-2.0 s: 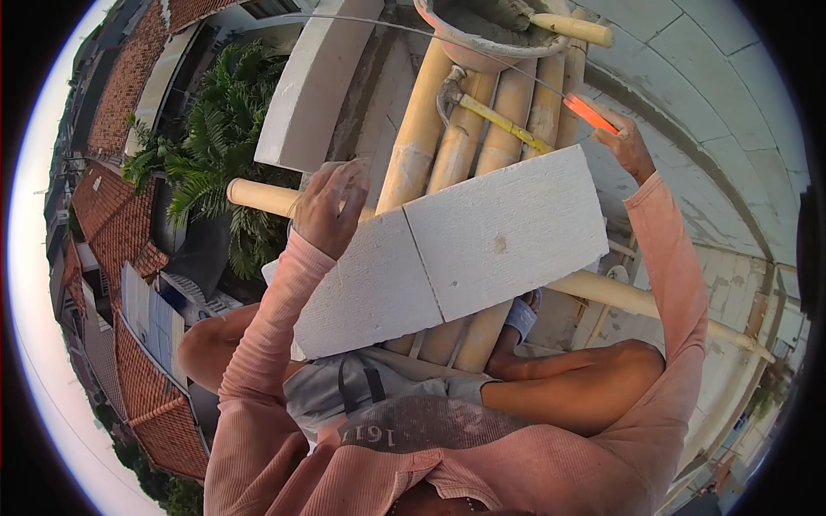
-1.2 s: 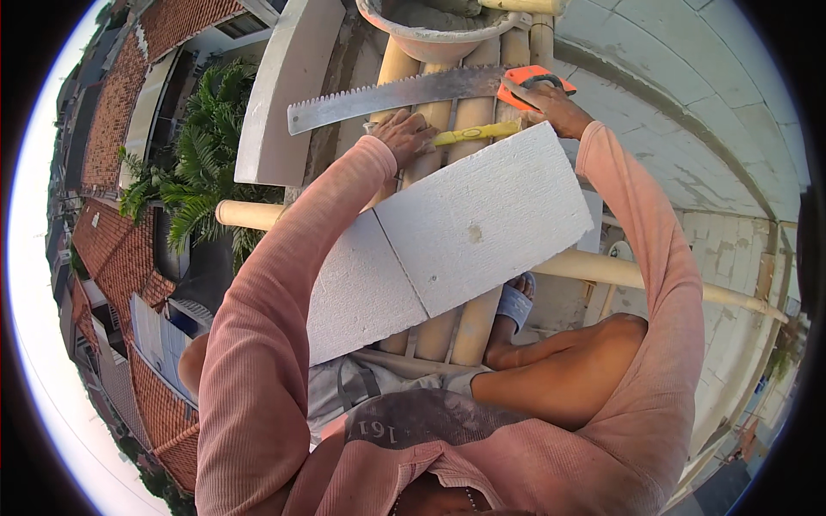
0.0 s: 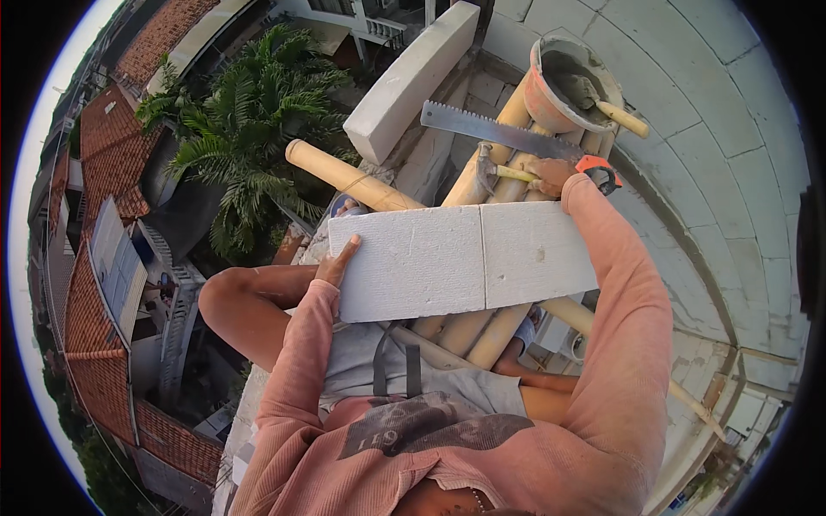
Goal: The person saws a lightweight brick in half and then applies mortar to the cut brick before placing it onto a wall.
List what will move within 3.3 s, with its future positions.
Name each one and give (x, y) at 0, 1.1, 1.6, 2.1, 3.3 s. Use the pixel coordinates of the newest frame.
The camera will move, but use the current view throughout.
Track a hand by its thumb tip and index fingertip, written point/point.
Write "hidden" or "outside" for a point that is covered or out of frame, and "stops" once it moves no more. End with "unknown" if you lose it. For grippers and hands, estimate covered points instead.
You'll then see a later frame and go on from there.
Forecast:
claw hammer with yellow handle: (516, 174) (537, 285) (543, 265) (547, 267) (579, 323)
plain white brick half: (408, 263) (400, 263) (398, 258) (394, 269) (424, 308)
left hand: (353, 237)/(353, 237) (332, 231)/(337, 234) (325, 225)/(342, 232) (315, 238)/(328, 238) (359, 248)/(372, 254)
right hand: (532, 183)/(531, 170) (536, 300)/(531, 319) (531, 272)/(533, 290) (530, 272)/(535, 294) (578, 303)/(572, 308)

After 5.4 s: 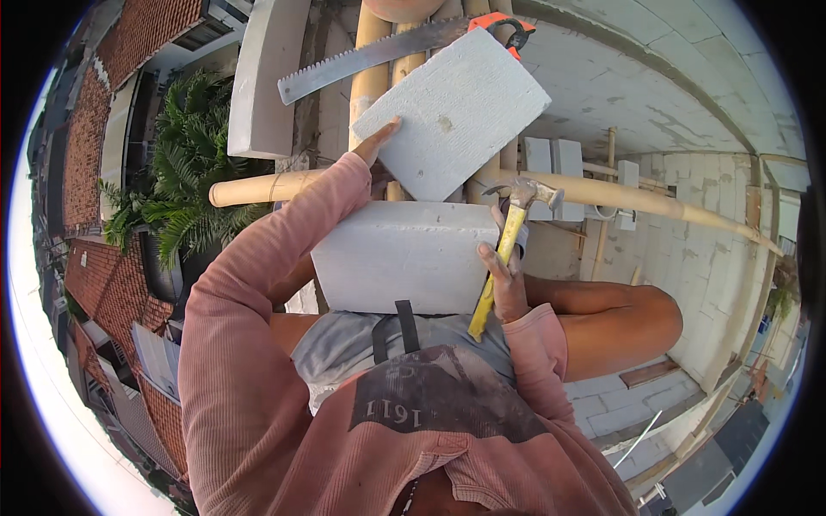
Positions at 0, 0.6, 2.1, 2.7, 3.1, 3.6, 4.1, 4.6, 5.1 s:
claw hammer with yellow handle: (510, 236) (505, 209) (442, 235) stops
white brick half with gray spot: (450, 114) (440, 100) (341, 90) stops
plain white brick half: (404, 258) (404, 243) (387, 240) stops
left hand: (401, 115)/(390, 139) (357, 82)/(349, 109) (355, 162)/(344, 131) (336, 150)/(328, 122) (333, 145)/(324, 117) (331, 147)/(319, 117) (331, 160)/(319, 122) (293, 184)/(270, 141) (298, 182)/(273, 138)
right hand: (485, 246)/(495, 217) (484, 208)/(482, 200) outside outside outside outside outside outside outside

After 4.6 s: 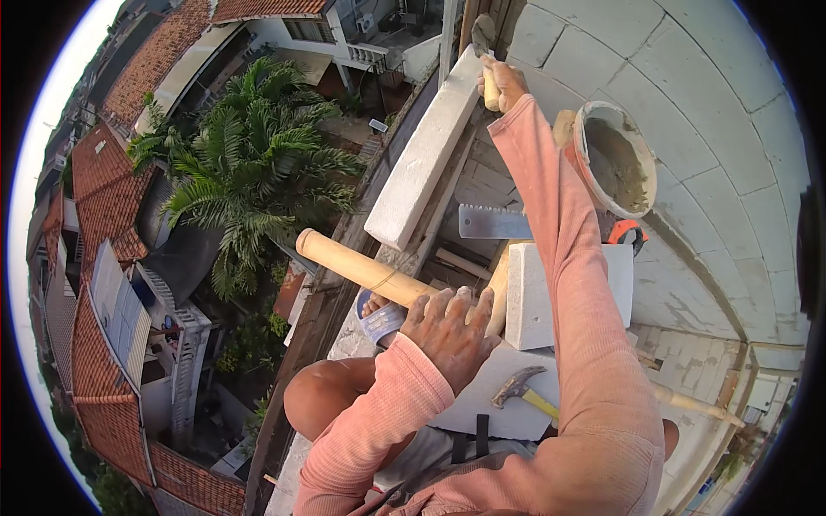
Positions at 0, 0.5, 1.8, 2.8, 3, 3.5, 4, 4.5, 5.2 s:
white brick half with gray spot: (539, 294) (539, 294) (539, 294) (539, 294) (539, 294) (539, 294) (539, 294) (539, 294) (574, 291)
trowel with wooden handle: (487, 58) (472, 75) (440, 152) (448, 181) (564, 183) (630, 175) (648, 199) (634, 198) (634, 196)
left hand: (489, 344)/(485, 293) (492, 343)/(488, 290) (510, 337)/(504, 293) (515, 339)/(510, 293) (510, 341)/(501, 297) (509, 332)/(498, 288) (510, 331)/(498, 292) (514, 319)/(498, 289) (536, 278)/(496, 275)
right hand: (481, 56)/(481, 67) (474, 66)/(471, 73) (450, 157)/(439, 165) (468, 191)/(446, 197) (593, 201)/(565, 201) (648, 182)/(648, 169) (660, 215)/(652, 210) (648, 202)/(645, 199) (692, 214)/(700, 208)

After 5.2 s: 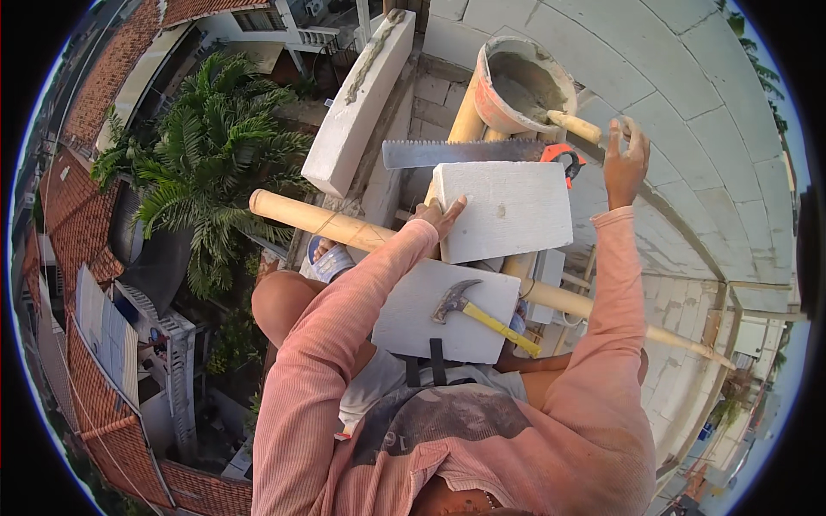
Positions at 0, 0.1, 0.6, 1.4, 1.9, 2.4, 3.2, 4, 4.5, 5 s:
white brick half with gray spot: (505, 209) (507, 209) (513, 207) (550, 175) (450, 192) (374, 65) (400, 22) (399, 30) (375, 27) (370, 61)
left hand: (467, 202)/(434, 209) (468, 202)/(435, 202) (481, 214)/(440, 198) (447, 103)/(430, 98) (398, 150)/(395, 167) (391, 42)/(349, 8) outside (419, 7)/outside (374, 44)/(314, 37) (394, 70)/(341, 45)
right hand: (613, 123)/(626, 120) (613, 170)/(618, 171) (565, 207)/(561, 210) (601, 269)/(633, 231) (474, 280)/(504, 230) (401, 147)/(389, 151) (388, 49)/(381, 59) (381, 50)/(378, 59) (380, 48)/(375, 60) (499, 154)/(499, 170)

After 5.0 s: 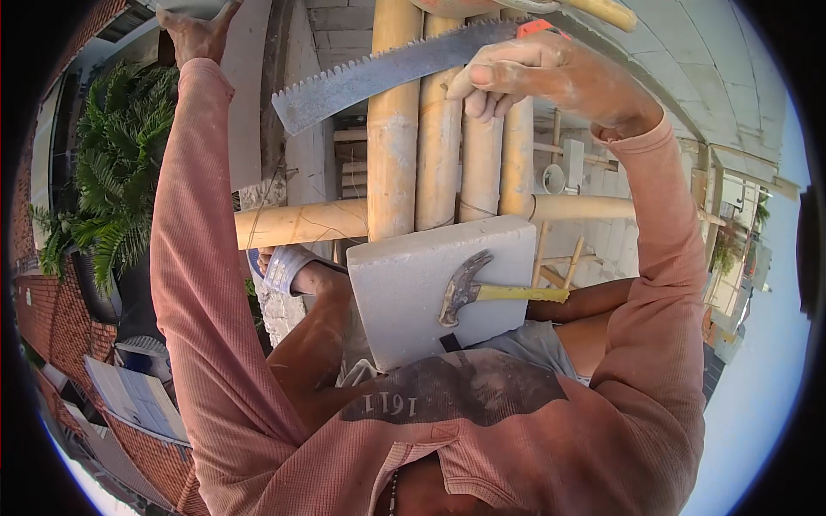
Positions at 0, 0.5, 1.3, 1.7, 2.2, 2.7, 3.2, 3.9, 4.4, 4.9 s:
claw hammer with yellow handle: (497, 293) (489, 305) (516, 300) (589, 223) (560, 159) hidden hidden hidden hidden hidden
white brick half with gray spot: (200, 8) outside outside outside outside outside outside outside outside outside
left hand: outside/(157, 14) (233, 9)/(158, 18) (235, 5)/(176, 7) outside/(183, 1) outside outside/(199, 1) outside/(185, 2) outside outside/(204, 4) (203, 32)/(213, 29)
right hand: (477, 77)/(469, 93) (522, 299)/(532, 266) (542, 313)/(551, 297) (602, 249)/(606, 257) (609, 220)/(604, 216) outside unknown

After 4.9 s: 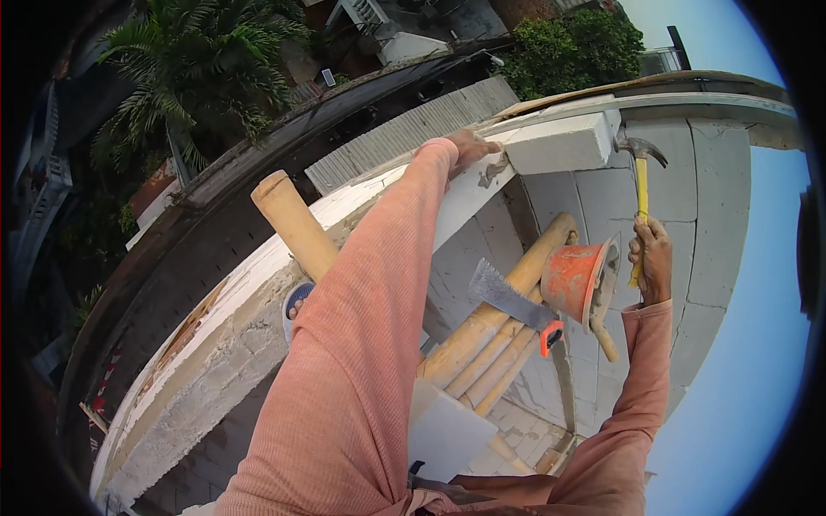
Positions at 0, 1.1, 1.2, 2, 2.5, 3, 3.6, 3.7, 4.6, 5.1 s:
claw hammer with yellow handle: (643, 196) (654, 187) (644, 187) (638, 183) (646, 181) (631, 245) hidden hidden (626, 304) (527, 389)
white brick half with gray spot: (558, 143) (567, 143) (566, 142) (561, 139) (563, 141) (531, 161) hidden hidden hidden hidden
left hand: (496, 155)/(482, 149) (527, 178)/(511, 141) (526, 178)/(510, 141) (524, 180)/(506, 137) (525, 179)/(507, 145) (545, 177)/(528, 129) (528, 170)/(511, 129) (531, 172)/(514, 132) (519, 161)/(509, 139) (524, 170)/(518, 129)
right hand: (639, 220)/(635, 223) (640, 212)/(635, 207) (637, 211)/(633, 208) (634, 210)/(628, 211) (641, 205)/(634, 205) (624, 225)/(623, 223) (616, 206)/(620, 205) (618, 218)/(624, 215) (622, 312)/(607, 322) (525, 406)/(517, 419)

